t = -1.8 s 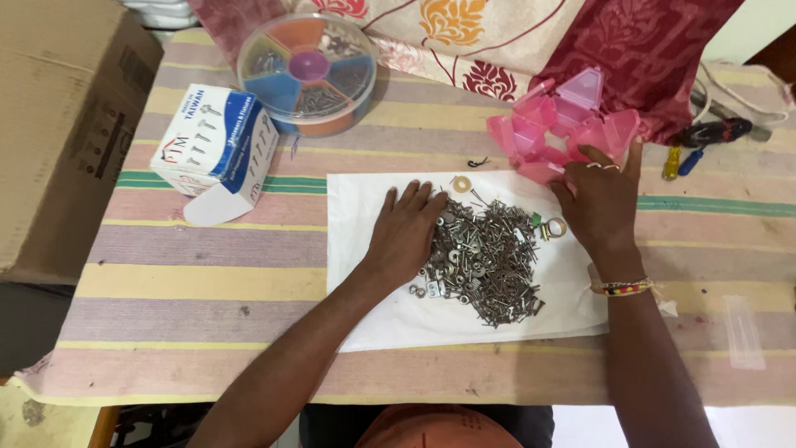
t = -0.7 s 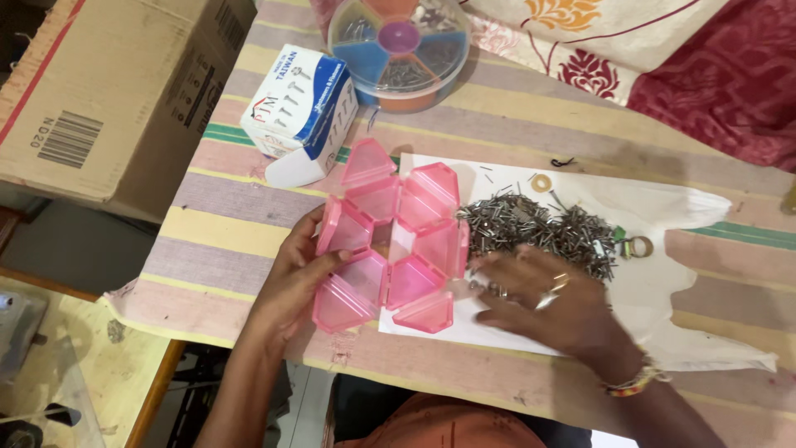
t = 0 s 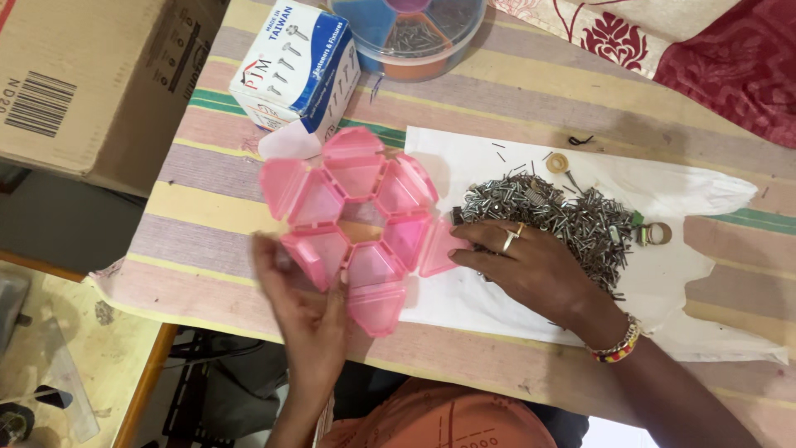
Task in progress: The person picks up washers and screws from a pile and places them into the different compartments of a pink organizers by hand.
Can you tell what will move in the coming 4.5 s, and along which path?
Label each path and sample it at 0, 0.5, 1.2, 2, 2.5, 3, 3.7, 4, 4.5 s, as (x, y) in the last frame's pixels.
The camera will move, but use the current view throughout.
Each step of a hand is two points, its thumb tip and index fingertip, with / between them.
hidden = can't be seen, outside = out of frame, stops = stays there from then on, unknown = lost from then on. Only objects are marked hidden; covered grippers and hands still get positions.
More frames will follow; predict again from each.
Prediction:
pink hexagonal organizer: (361, 224) (360, 213) (370, 209) (378, 208) stops
small silver nut: (486, 271) (486, 271) (486, 271) (486, 271) (486, 271) (481, 261) (414, 250) stops
left hand: (342, 275)/(259, 235) (425, 275)/(408, 248) (427, 293)/(410, 276) (432, 289)/(385, 256) (429, 291)/(393, 262) (420, 287)/(383, 255) (420, 284)/(385, 256) (421, 285)/(386, 255) (422, 287)/(393, 261)
right hand: (479, 267)/(455, 251) (497, 260)/(475, 246) (499, 271)/(496, 253) (431, 267)/(416, 253) (504, 263)/(502, 254) (483, 262)/(479, 251) (485, 277)/(483, 266) (470, 272)/(466, 261) (485, 243)/(477, 231)

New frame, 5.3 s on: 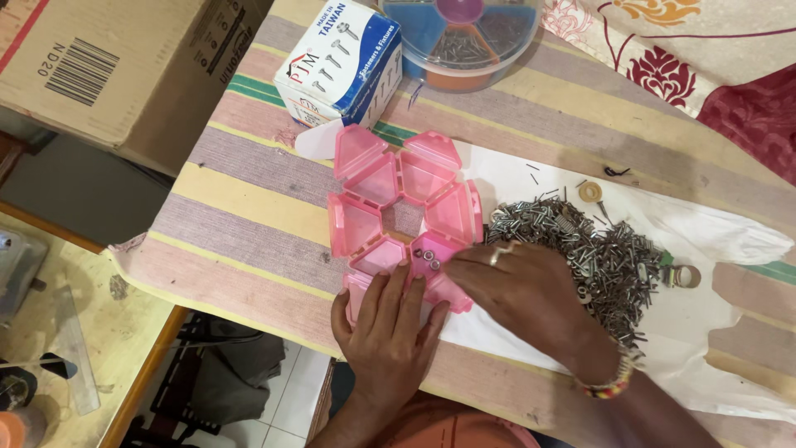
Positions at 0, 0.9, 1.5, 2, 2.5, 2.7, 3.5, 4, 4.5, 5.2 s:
small dark nut: hidden hidden (461, 306) (440, 285) (418, 265) stops
right hand: (464, 284)/(452, 271) (499, 281)/(499, 267) (467, 318)/(469, 302) (454, 293)/(447, 270) (562, 320)/(549, 301) (585, 310)/(566, 292) (553, 328)/(552, 317) (513, 302)/(508, 291) (561, 308)/(553, 296) (535, 320)/(536, 308)

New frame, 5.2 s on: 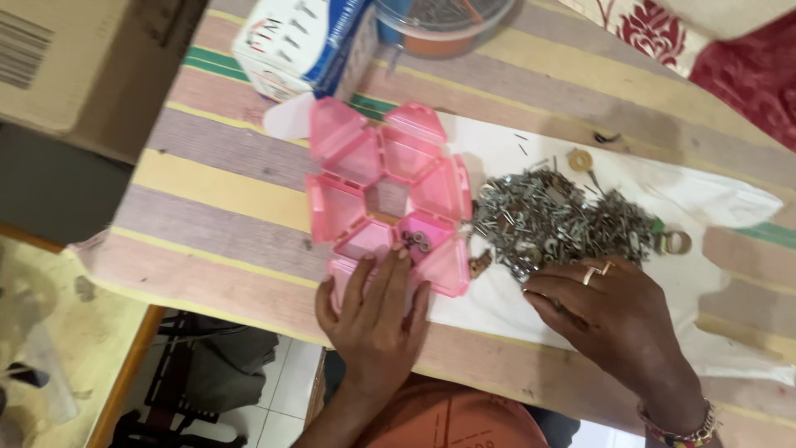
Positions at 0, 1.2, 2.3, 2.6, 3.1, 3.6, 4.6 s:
left hand: (423, 284)/(401, 253) (418, 281)/(391, 254) (418, 286)/(416, 262) (420, 291)/(420, 264) (431, 297)/(421, 283) stops
right hand: (527, 300)/(528, 287) (554, 301)/(556, 288) (564, 272)/(564, 259) (549, 286)/(551, 271) (483, 270)/(474, 254) (529, 280)/(525, 253) (576, 269)/(544, 261)

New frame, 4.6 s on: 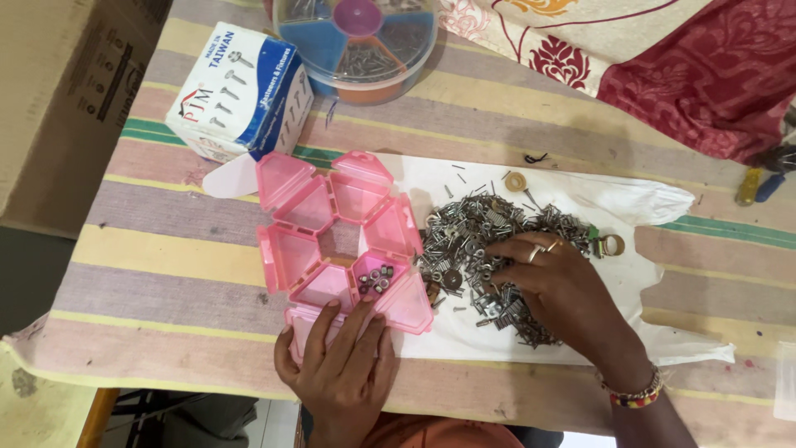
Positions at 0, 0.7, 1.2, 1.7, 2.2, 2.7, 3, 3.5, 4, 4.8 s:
right hand: (526, 285)/(495, 282) (478, 275)/(477, 264) (488, 275)/(485, 257) (483, 274)/(478, 260) (415, 288)/(403, 277) (483, 254)/(477, 243) (480, 271)/(482, 262) (444, 290)/(446, 275) (426, 290)/(417, 271) (437, 284)/(430, 273)

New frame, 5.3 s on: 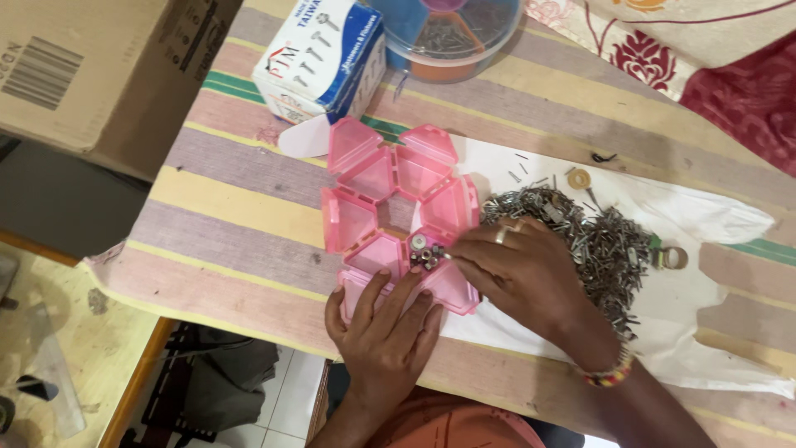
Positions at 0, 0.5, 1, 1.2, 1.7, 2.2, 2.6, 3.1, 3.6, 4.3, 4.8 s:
right hand: (460, 267)/(453, 251) (546, 272)/(545, 262) (526, 288)/(529, 275) (532, 285)/(531, 273) (528, 287)/(529, 270) (529, 277)/(525, 262) (459, 264)/(444, 247) (530, 278)/(532, 269) (508, 276)/(501, 263) (555, 270)/(553, 260) (542, 276)/(540, 264)

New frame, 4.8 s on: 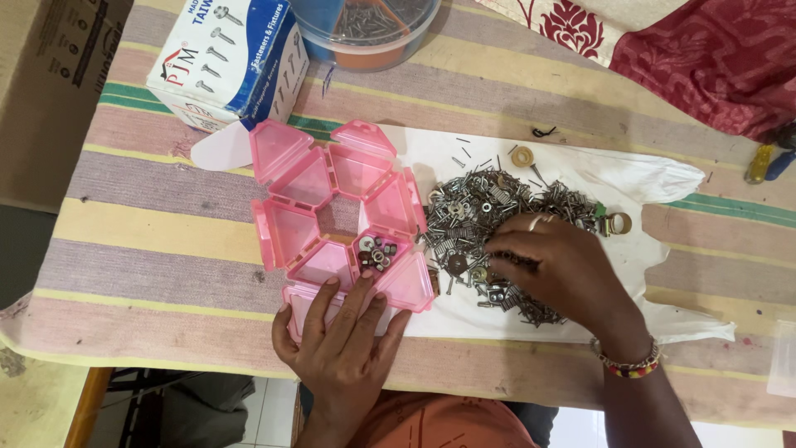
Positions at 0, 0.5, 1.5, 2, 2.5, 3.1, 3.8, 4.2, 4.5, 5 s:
right hand: (493, 263)/(490, 251) (489, 258)/(490, 242) (501, 217)/(497, 205) (498, 246)/(488, 235) (464, 263)/(459, 253) (497, 249)/(483, 241) (478, 218)/(474, 208) (470, 223)/(467, 210) (417, 255)/(409, 235) (460, 227)/(465, 212)

